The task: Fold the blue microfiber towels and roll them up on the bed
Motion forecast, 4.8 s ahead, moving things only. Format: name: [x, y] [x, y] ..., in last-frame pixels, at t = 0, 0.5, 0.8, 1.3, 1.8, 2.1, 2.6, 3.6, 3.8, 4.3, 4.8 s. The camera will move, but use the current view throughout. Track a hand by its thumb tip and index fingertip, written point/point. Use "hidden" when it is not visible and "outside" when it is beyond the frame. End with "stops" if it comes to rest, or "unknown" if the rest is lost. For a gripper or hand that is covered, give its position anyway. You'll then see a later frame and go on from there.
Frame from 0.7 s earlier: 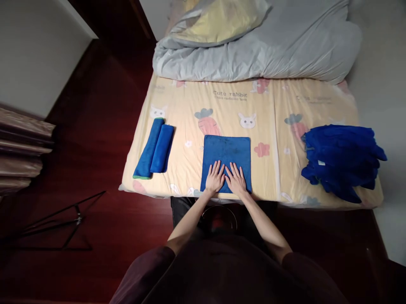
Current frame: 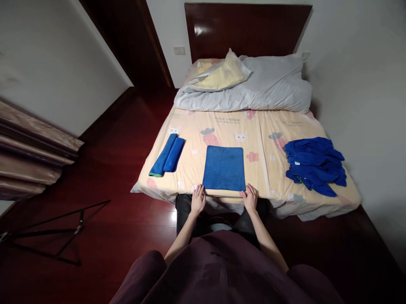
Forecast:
left hand: [205, 194]/[204, 185] [204, 187]/[204, 187] [203, 186]/[203, 189] [203, 193]/[202, 194] [204, 195]/[205, 189] [204, 191]/[205, 187] [202, 190]/[207, 187] [205, 183]/[206, 184] [205, 183]/[205, 187] [205, 184]/[205, 187] [206, 190]/[206, 183]
right hand: [244, 191]/[245, 185] [242, 188]/[243, 187] [242, 187]/[244, 191] [245, 193]/[248, 194] [242, 197]/[241, 192] [244, 192]/[242, 189] [246, 194]/[240, 188] [243, 182]/[244, 183] [244, 182]/[244, 185] [244, 181]/[245, 187] [249, 183]/[248, 179]

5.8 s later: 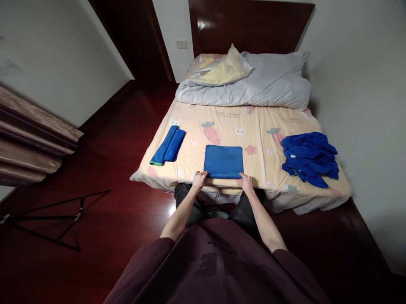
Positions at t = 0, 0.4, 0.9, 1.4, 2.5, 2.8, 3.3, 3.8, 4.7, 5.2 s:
left hand: [204, 179]/[210, 174] [206, 171]/[207, 168] [206, 171]/[206, 172] [205, 174]/[205, 175] [205, 174]/[204, 172] [205, 174]/[203, 173] [206, 174]/[203, 173] [204, 176]/[206, 174] stops

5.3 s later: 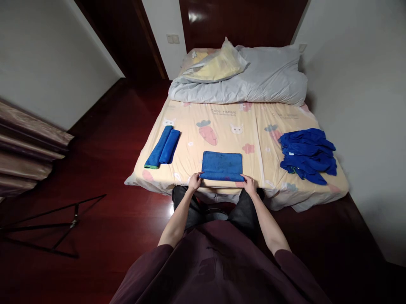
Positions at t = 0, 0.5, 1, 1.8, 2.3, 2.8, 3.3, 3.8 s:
left hand: [201, 177]/[203, 173] [202, 175]/[202, 177] [201, 174]/[200, 180] [200, 176]/[201, 175] [216, 184]/[219, 174] [212, 174]/[218, 169] [206, 176]/[208, 172] [204, 169]/[204, 169]
right hand: [245, 182]/[241, 174] [242, 178]/[243, 181] [242, 176]/[245, 183] [243, 178]/[243, 178] [232, 184]/[229, 175] [234, 177]/[229, 169] [238, 176]/[235, 172] [238, 171]/[240, 173]

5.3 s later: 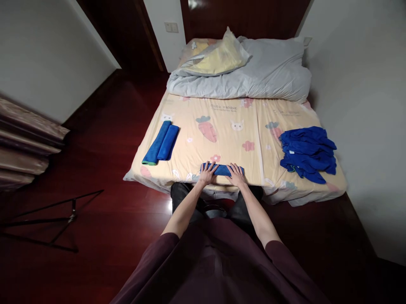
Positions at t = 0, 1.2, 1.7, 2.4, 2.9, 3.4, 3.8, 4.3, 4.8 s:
small square teal-blue microfiber towel: [222, 170] [222, 169] [213, 158] [178, 152] [178, 152] [178, 152] [178, 153] [178, 149] [178, 149]
left hand: [216, 175]/[218, 165] [214, 165]/[215, 166] [208, 153]/[208, 149] [171, 147]/[172, 141] [171, 149]/[170, 143] [171, 149]/[170, 143] [170, 149]/[171, 142] [160, 151]/[143, 135] [163, 155]/[153, 142]
right hand: [227, 175]/[227, 166] [232, 174]/[229, 167] [214, 171]/[213, 167] [164, 159]/[169, 154] [163, 158]/[166, 150] [162, 159]/[166, 148] [163, 159]/[166, 148] [177, 156]/[190, 139] [188, 163]/[196, 151]

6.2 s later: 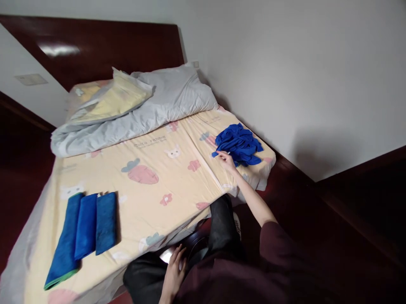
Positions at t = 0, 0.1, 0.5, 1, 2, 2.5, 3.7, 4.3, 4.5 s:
long royal-blue microfiber towel: [227, 148] [223, 153] [199, 195] [191, 208] [161, 259] [157, 258] [146, 158] [174, 181] [175, 185]
left hand: [185, 260]/[189, 247] [184, 254]/[187, 241] [176, 230]/[170, 221] [162, 260]/[165, 256] [82, 289]/[94, 278] outside/[84, 294] [53, 207]/[56, 199] [129, 242]/[135, 238] [123, 254]/[131, 249]
right hand: [217, 156]/[216, 153] [208, 166]/[206, 164] [172, 237]/[166, 235] [201, 213]/[194, 211] [217, 197]/[225, 196] [230, 193]/[234, 191] [231, 138]/[229, 135] [230, 176]/[229, 177] [232, 179]/[231, 180]

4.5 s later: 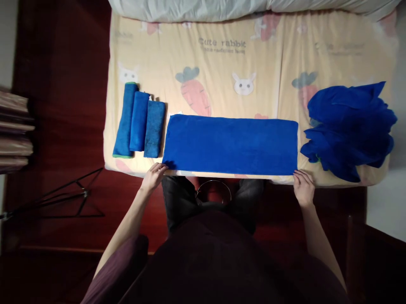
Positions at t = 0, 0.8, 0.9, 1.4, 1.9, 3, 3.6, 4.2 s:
left hand: [164, 170]/[170, 170] [219, 158]/[218, 145] [218, 158]/[218, 144] [218, 156]/[219, 145] [209, 155]/[210, 144] [211, 136]/[210, 124] [180, 127]/[175, 117] [189, 150]/[187, 139]
right hand: [295, 176]/[290, 174] [215, 156]/[212, 144] [216, 156]/[214, 144] [267, 157]/[274, 147] [279, 158]/[288, 147] stops

